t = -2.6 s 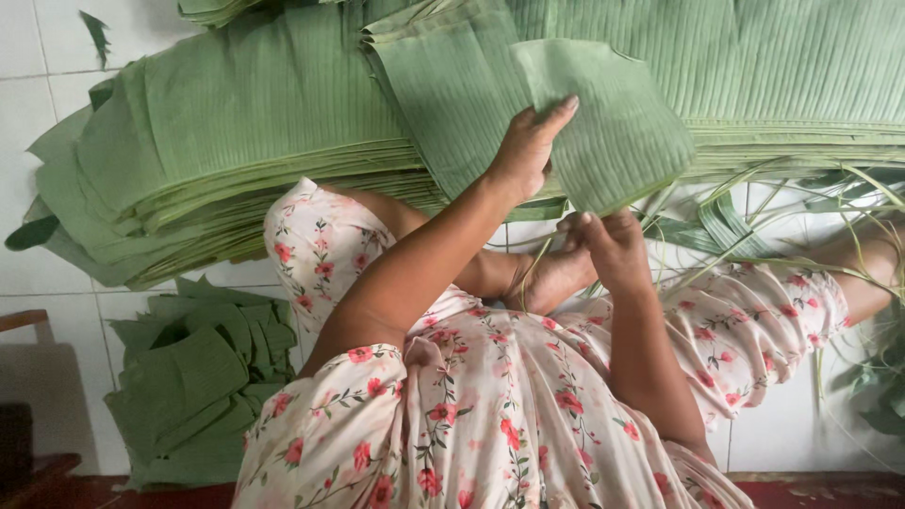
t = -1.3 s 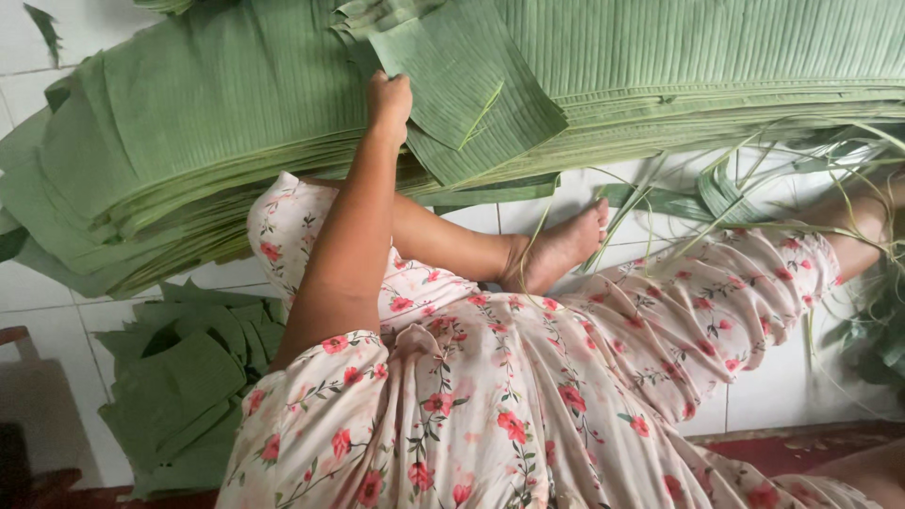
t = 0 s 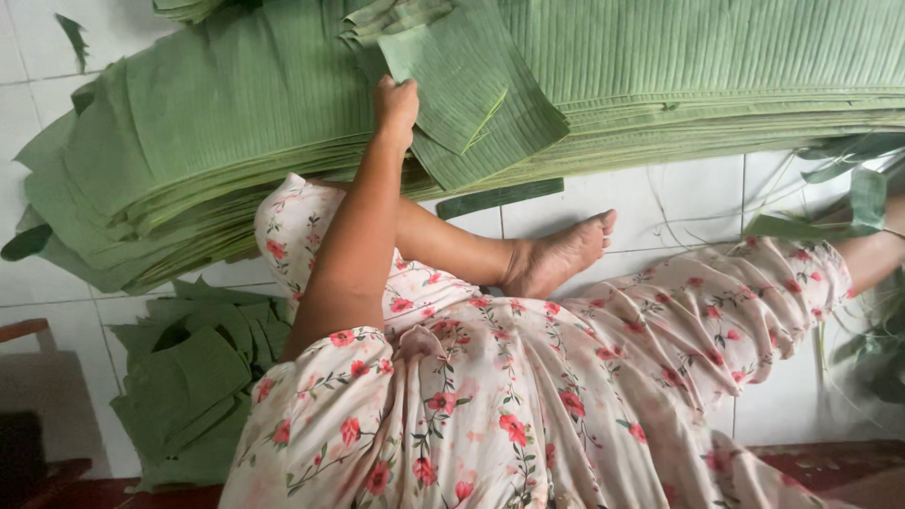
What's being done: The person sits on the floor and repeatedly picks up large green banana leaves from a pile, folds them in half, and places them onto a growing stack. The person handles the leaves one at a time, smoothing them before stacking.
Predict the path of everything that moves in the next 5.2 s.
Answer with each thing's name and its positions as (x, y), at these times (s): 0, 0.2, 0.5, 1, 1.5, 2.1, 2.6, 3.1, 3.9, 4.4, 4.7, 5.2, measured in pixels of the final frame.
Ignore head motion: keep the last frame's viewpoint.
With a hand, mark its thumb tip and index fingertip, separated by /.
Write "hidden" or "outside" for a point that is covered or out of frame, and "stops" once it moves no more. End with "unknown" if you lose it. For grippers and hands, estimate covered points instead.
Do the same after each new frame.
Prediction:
small cut banana leaf piece: (450, 82) (422, 81) (352, 89) (380, 91) (380, 91) (380, 91) (380, 91) (380, 91) (435, 89) (512, 144) (521, 148) (527, 143)
bundle of rectangular banana leaf sheets: (512, 116) (512, 116) (482, 93) (526, 84) (666, 52) (568, 51) (156, 41) (172, 17) outside stops
ragged banana leaf offcut: hidden hidden (405, 8) (405, 8) (405, 8) (405, 8) (405, 8) (405, 8) (405, 8) (462, 58) (488, 61) (507, 68)
left hand: (413, 73)/(416, 64) (389, 66)/(388, 57) (389, 114)/(377, 125) (471, 122)/(454, 155) (530, 133)/(537, 114) (461, 107)/(464, 85) (76, 49)/(38, 24) unknown

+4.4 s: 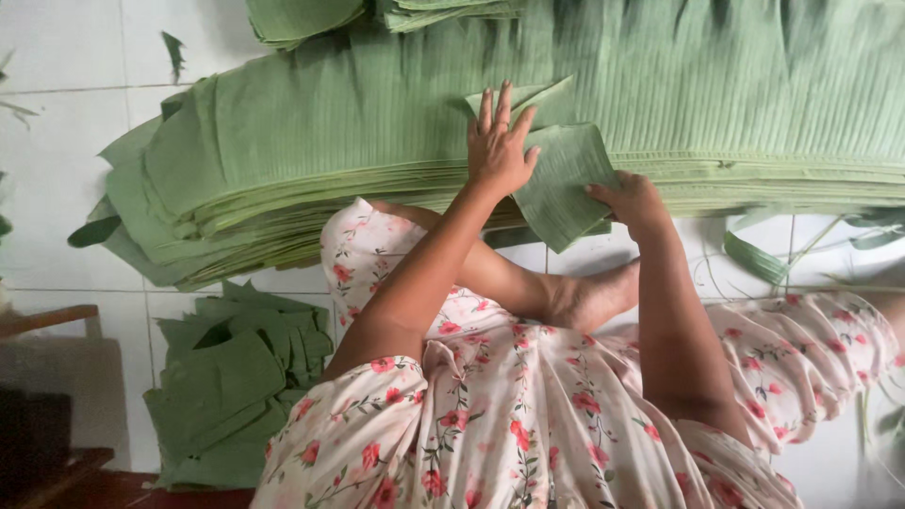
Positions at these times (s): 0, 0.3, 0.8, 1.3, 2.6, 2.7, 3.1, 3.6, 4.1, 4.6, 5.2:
small cut banana leaf piece: (566, 184) (572, 189) (579, 184) (608, 183) hidden hidden hidden hidden hidden hidden hidden
long banana leaf: (601, 85) (601, 85) (601, 85) (601, 85) (601, 85) (601, 85) (623, 94) (750, 109) (754, 98) (734, 107) (754, 134)
ragged banana leaf offcut: (532, 102) (553, 107) (570, 115) (580, 118) hidden hidden hidden hidden hidden hidden hidden
left hand: (532, 148)/(521, 104) (538, 160)/(529, 93) (543, 159)/(542, 117) (540, 166)/(549, 125) (545, 185)/(545, 172) (545, 177)/(543, 172) (545, 194)/(554, 141) (557, 204)/(577, 146) (563, 190)/(574, 157) (568, 172)/(581, 138) (569, 132)/(569, 96)
right hand: (590, 184)/(595, 181) (616, 206)/(599, 197) (592, 218)/(601, 209) (632, 219)/(633, 215) (672, 189)/(653, 186) (625, 203)/(606, 202) (654, 156)/(653, 165) (904, 184)/(894, 176) (613, 169)/(606, 173) (609, 189)/(603, 198) (620, 249)/(607, 246)

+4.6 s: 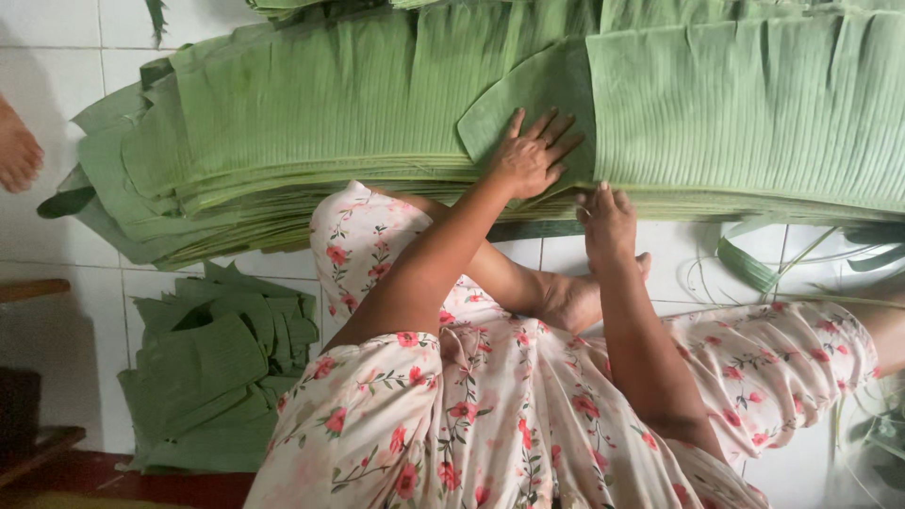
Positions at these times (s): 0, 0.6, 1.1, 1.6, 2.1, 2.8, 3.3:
long banana leaf: (735, 110) (755, 141) (715, 126) (710, 136) (831, 181) (704, 150) (704, 163)
left hand: (565, 166)/(580, 132) (569, 126)/(571, 88) (586, 163)/(604, 128) (580, 181)/(605, 165) (598, 190)/(622, 151) (589, 158)/(604, 117) (576, 169)/(602, 149)
right hand: (605, 186)/(599, 195) (613, 248)/(600, 245) (537, 279)/(538, 278) (631, 225)/(626, 223) (767, 286)/(779, 272) (508, 243)/(502, 255) (641, 286)/(633, 281)

